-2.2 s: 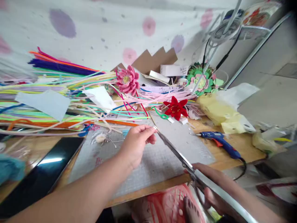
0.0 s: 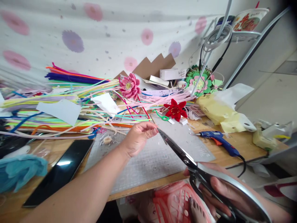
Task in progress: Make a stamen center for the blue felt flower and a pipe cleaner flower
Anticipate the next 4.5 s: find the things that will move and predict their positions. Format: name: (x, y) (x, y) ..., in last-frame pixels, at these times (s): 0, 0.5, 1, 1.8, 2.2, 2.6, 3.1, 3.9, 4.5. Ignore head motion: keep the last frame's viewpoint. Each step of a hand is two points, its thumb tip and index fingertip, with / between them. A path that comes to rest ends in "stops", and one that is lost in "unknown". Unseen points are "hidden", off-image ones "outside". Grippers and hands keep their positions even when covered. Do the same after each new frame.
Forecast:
thin white stamen strand: (156, 127) (151, 126) (107, 146) hidden outside (114, 146) hidden hidden hidden
left hand: (158, 131)/(157, 131) (150, 125)/(151, 125) (103, 147)/(104, 146) unknown

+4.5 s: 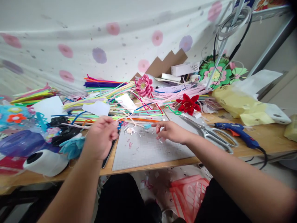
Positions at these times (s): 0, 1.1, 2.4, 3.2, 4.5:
left hand: (119, 124)/(114, 124) (147, 137)/(150, 131) (191, 167)/(191, 166) (189, 173)/(194, 180) (185, 170)/(188, 169)
right hand: (159, 137)/(159, 135) (172, 132)/(174, 128) (191, 168)/(187, 153) (195, 179)/(189, 157) (189, 162)/(187, 152)

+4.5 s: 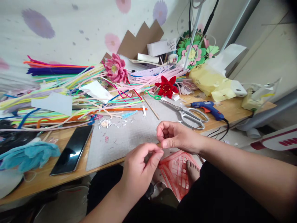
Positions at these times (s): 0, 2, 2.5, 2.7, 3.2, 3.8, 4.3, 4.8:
black smartphone: (72, 149) (82, 150) (73, 153) (74, 153) (74, 154) (75, 153) (78, 151) (78, 151)
left hand: (159, 155)/(162, 154) (84, 141)/(79, 133) unknown
right hand: (160, 147)/(161, 137) (125, 176)/(113, 179) (77, 163)/(76, 137) (68, 170)/(67, 142) (67, 169)/(64, 145) (75, 164)/(78, 145) (108, 127)/(105, 123) (103, 129)/(101, 128)

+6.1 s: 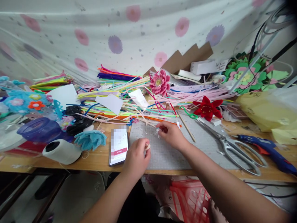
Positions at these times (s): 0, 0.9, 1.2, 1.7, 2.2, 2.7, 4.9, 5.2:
blue hot glue gun: (266, 146) (266, 146) (266, 146) (266, 146) (266, 146) (266, 146) (289, 139) (247, 156)
small round beige disc: (148, 147) (165, 154) (176, 153) (185, 154) (181, 161) (183, 165) (178, 159) (178, 159)
left hand: (147, 149)/(149, 144) (163, 157)/(166, 152) (175, 156)/(174, 154) (185, 156)/(182, 161) (179, 159)/(176, 162) (177, 165)/(182, 168) (173, 173)/(176, 159) (173, 175)/(178, 159)
right hand: (159, 132)/(155, 128) (175, 158)/(169, 152) (180, 157)/(180, 157) (189, 156)/(189, 159) (183, 165)/(182, 167) (188, 165)/(186, 168) (284, 149)/(285, 150) (234, 167)/(233, 161)

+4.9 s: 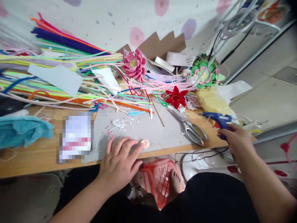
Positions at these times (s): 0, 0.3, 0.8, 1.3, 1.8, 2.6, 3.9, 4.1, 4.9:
blue hot glue gun: (220, 121) (197, 134) (177, 151) (173, 151) (177, 153) (177, 153) (219, 121) (211, 123) (201, 126)
left hand: (141, 157)/(145, 143) (142, 159)/(147, 144) (143, 162)/(150, 146) (141, 159)/(150, 148) (142, 160)/(150, 148) (144, 162)/(149, 148) (142, 158)/(150, 146) (140, 158)/(148, 147) (138, 159)/(146, 148)
right hand: (217, 127)/(218, 128) (190, 143)/(190, 138) (170, 157)/(171, 158) (169, 156)/(173, 159) (172, 158)/(177, 163) (172, 159)/(177, 162) (210, 121)/(214, 127) (211, 122)/(218, 128) (139, 120)/(140, 123)

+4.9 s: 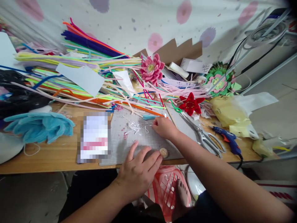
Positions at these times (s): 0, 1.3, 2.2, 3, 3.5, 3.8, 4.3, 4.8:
right hand: (155, 125)/(155, 128) (171, 154)/(169, 156) (158, 141)/(160, 142) (163, 137)/(158, 140) (174, 151)/(172, 150) (175, 149)/(172, 147) (153, 134)/(153, 133) (163, 128)/(160, 130)

